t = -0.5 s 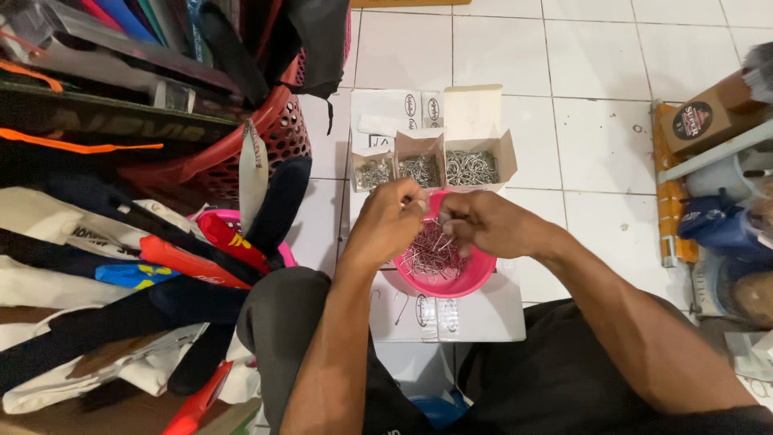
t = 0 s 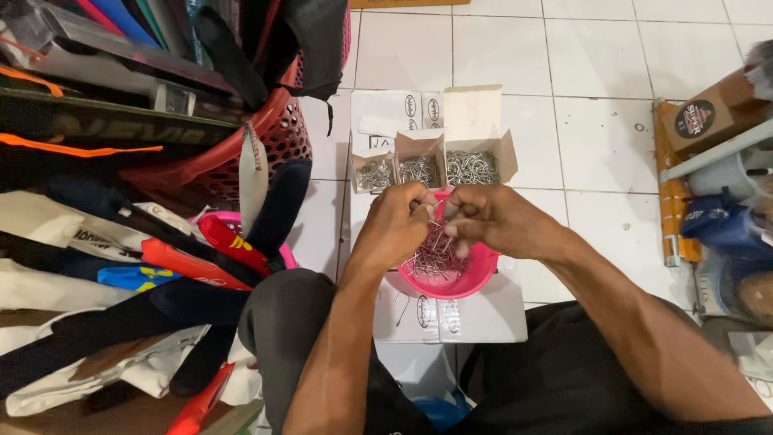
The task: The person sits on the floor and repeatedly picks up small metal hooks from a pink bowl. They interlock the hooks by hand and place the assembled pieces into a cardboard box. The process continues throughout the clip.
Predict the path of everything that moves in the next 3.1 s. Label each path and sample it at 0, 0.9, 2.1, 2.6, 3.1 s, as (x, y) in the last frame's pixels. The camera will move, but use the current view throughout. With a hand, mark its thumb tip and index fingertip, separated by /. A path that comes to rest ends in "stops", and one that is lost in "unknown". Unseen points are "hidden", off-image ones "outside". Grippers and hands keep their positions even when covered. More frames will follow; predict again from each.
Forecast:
small bunch of metal hooks: (435, 221) (432, 221) (437, 183) (375, 159) (339, 151)
left hand: (426, 211)/(439, 209) (416, 207)/(429, 206) (438, 189)/(445, 186) (366, 167)/(374, 160) (332, 161)/(340, 160)
right hand: (452, 233)/(443, 227) (455, 229)/(448, 227) (444, 199)/(447, 202) (446, 191)/(445, 191) (388, 178)/(394, 176)

